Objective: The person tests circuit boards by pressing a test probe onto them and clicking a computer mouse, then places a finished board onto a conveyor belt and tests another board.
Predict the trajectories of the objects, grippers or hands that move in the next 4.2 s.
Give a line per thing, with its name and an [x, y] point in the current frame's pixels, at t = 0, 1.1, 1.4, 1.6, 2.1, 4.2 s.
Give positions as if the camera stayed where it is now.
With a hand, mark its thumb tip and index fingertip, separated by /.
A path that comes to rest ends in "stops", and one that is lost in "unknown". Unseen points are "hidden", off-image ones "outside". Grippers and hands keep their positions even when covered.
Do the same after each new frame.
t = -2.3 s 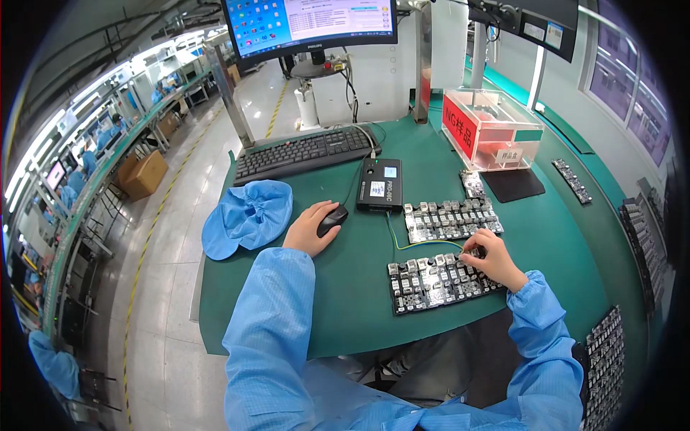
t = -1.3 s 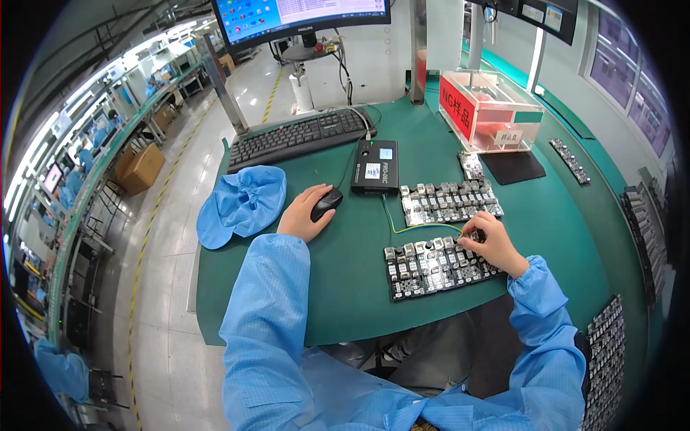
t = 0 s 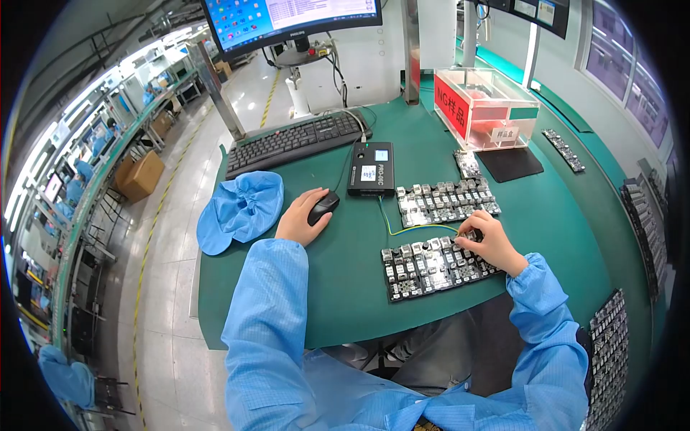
test probe with green-yellow wires: [469, 235] [465, 228] [487, 222] stops
right hand: [459, 242]/[464, 234] [458, 233]/[459, 227] [476, 226]/[478, 223] [478, 228]/[480, 225] [477, 231]/[480, 227] [477, 233]/[479, 227]

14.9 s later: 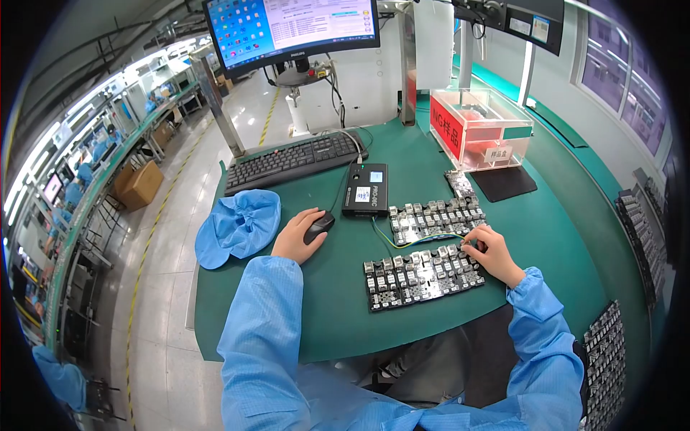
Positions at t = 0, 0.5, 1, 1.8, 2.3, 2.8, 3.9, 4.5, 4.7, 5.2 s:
test probe with green-yellow wires: hidden [474, 243] [474, 243] [474, 244] [474, 243] [475, 243] [474, 240] [417, 199] [415, 201] [414, 204]

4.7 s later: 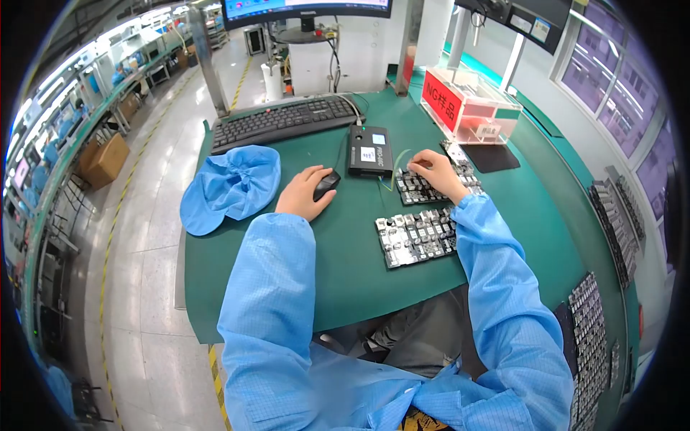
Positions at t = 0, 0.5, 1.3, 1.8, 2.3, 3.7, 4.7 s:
test probe with green-yellow wires: [419, 164] [418, 167] [418, 166] [417, 167] [414, 166] [414, 167] [396, 170]
circuit board panel with silver connectors: [428, 236] [428, 236] [428, 236] [428, 236] [428, 236] [392, 247] [538, 187]
left hand: [332, 194]/[329, 171] [330, 193]/[328, 170] [331, 192]/[328, 169] [331, 194]/[329, 170] [331, 191]/[329, 164] [355, 278]/[347, 241] [544, 168]/[552, 190]
right hand: [411, 166]/[413, 162] [409, 169]/[412, 167] [410, 169]/[412, 166] [409, 172]/[413, 171] [406, 171]/[409, 164] [407, 172]/[410, 170] [396, 175]/[402, 172]

